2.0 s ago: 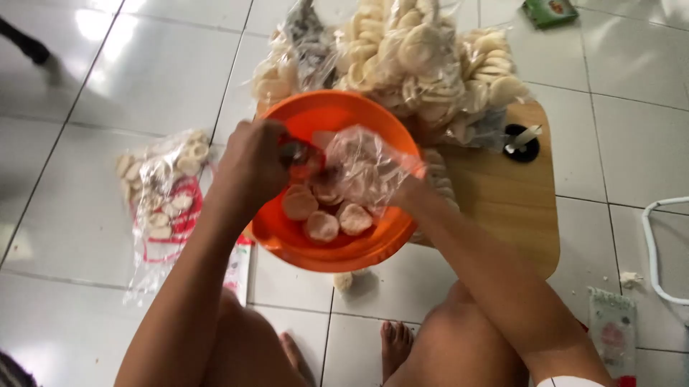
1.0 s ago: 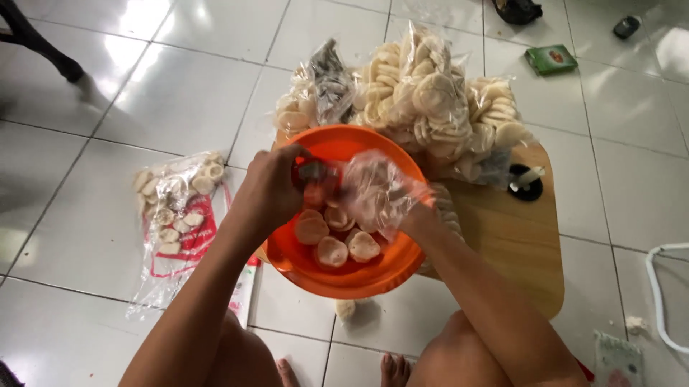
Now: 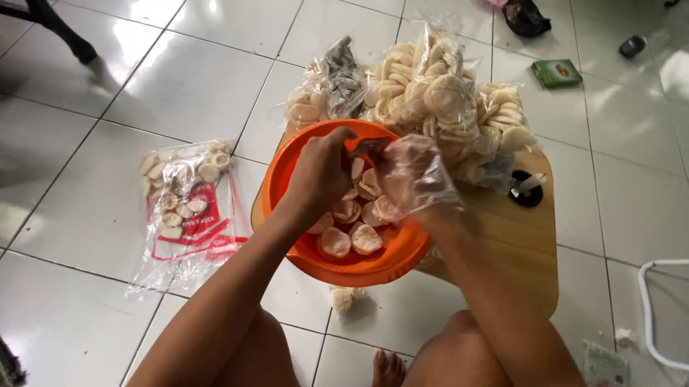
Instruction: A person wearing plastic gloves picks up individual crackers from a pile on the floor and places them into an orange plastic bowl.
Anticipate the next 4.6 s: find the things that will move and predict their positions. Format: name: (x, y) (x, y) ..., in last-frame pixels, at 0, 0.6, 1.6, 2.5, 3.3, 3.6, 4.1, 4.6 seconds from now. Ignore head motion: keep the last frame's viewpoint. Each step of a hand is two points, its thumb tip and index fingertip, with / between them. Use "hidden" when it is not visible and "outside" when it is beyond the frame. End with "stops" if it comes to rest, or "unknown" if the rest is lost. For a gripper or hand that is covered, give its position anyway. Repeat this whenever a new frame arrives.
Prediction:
orange plastic bowl of crackers: (347, 202) (347, 202) (347, 202) (372, 158) (364, 167) (362, 157) (353, 159) (358, 147)
small red and green seasoning sachet: (369, 148) (346, 158) (519, 248) stops
left hand: (354, 158)/(355, 137) (338, 170)/(339, 153) (336, 184)/(336, 179) (273, 124)/(290, 134) (261, 129)/(280, 133) (260, 129)/(277, 128) (259, 124)/(275, 130) (256, 125)/(274, 125)
right hand: (401, 161)/(408, 162) (412, 156)/(416, 161) (486, 163)/(481, 165) (440, 158)/(450, 137) (431, 145)/(436, 130) (437, 143)/(444, 126) (437, 141)/(436, 129) (449, 137)/(445, 115)

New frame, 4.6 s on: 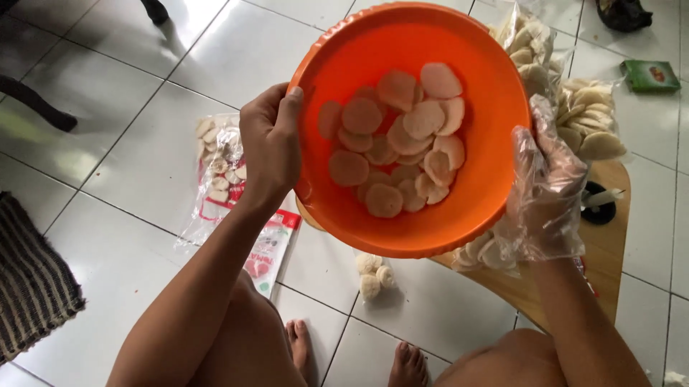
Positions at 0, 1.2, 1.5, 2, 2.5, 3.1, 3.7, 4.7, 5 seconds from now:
orange plastic bowl of crackers: (409, 130) (409, 139) (416, 125) (402, 144) (412, 135) (408, 133) (403, 134) (405, 157) (400, 161)
left hand: (296, 93)/(316, 96) (301, 98)/(319, 98) (302, 93)/(316, 83) (306, 96)/(322, 97) (299, 91)/(318, 95) (297, 90)/(317, 96) (298, 89)/(317, 107) (301, 99)/(320, 112) (301, 101)/(319, 117)
right hand: (517, 132)/(516, 105) (515, 136)/(513, 124) (519, 132)/(530, 107) (499, 136)/(510, 124) (506, 132)/(512, 116) (503, 139)/(519, 112) (489, 145)/(509, 113) (493, 151)/(505, 125) (494, 147)/(510, 118)

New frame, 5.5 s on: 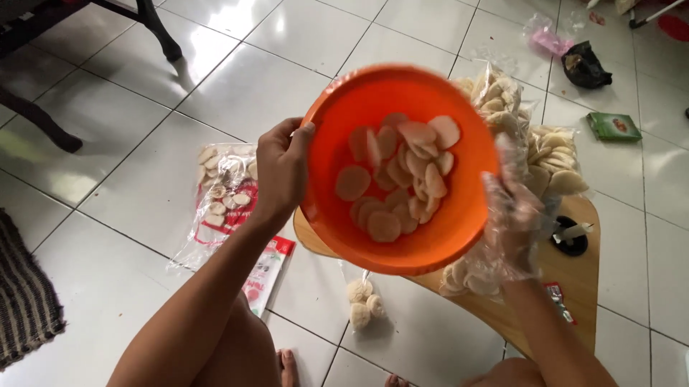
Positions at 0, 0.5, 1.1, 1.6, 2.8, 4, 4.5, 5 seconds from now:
orange plastic bowl of crackers: (398, 169) (400, 171) (397, 175) (393, 173) (396, 165) (402, 158) (396, 173) (404, 155)
left hand: (304, 121)/(321, 125) (303, 125)/(318, 128) (306, 125)/(320, 130) (305, 124)/(320, 131) (303, 123)/(318, 127) (310, 122)/(321, 123) (312, 128)/(322, 144) (307, 122)/(322, 122)
right hand: (474, 171)/(490, 152) (480, 171)/(494, 143) (478, 180)/(488, 159) (473, 176)/(484, 152) (476, 169)/(491, 147) (486, 168)/(502, 133) (476, 175)/(486, 148) (491, 167)/(502, 148)

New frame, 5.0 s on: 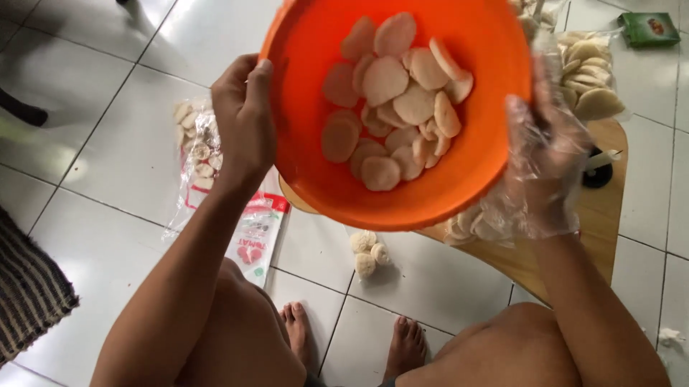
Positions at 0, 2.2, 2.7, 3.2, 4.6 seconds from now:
orange plastic bowl of crackers: (396, 99) (333, 133) (400, 144) (372, 127) (387, 92)
left hand: (264, 65)/(287, 63) (248, 55)/(247, 69) (285, 89)/(298, 98) (252, 73)/(263, 72) (257, 57)/(273, 58)
right hand: (511, 104)/(526, 76) (452, 132)/(450, 154) (501, 149)/(513, 121) (500, 157)/(511, 108) (487, 131)/(488, 88)

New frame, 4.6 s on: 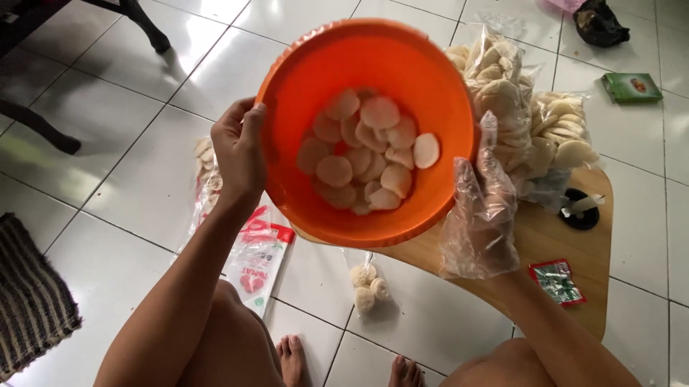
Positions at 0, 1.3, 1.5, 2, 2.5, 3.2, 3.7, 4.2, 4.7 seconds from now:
orange plastic bowl of crackers: (367, 132) (352, 168) (357, 172) (354, 175) (355, 174) (339, 140) (350, 162) (339, 167) (334, 145)
left hand: (261, 103)/(275, 103) (273, 136)/(277, 161) (278, 149)/(278, 179) (279, 148)/(278, 167) (279, 144)/(277, 170) (238, 111)/(252, 130) (264, 113)/(268, 135) (245, 115)/(255, 134) (232, 104)/(244, 118)
right hand: (448, 165)/(451, 130) (430, 172)/(437, 145) (423, 166)/(441, 148) (401, 166)/(399, 132) (430, 155)/(456, 111) (427, 144)/(440, 116) (433, 147)/(445, 129) (445, 163)/(454, 129) (451, 162)/(456, 134)

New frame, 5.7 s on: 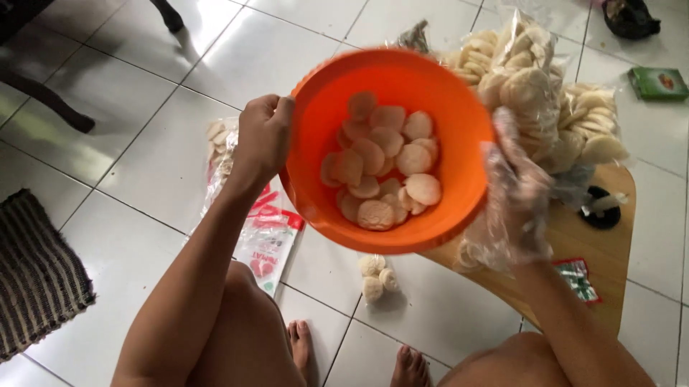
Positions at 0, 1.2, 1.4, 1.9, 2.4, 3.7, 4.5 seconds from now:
orange plastic bowl of crackers: (388, 151) (394, 155) (391, 153) (395, 143) (381, 155) (391, 131) (389, 152)
right hand: (482, 138)/(493, 111) (490, 146)/(497, 116) (489, 145)/(501, 115) (487, 140)/(501, 109) (469, 149)/(478, 122) (491, 148)/(504, 112) (479, 149)/(488, 119)

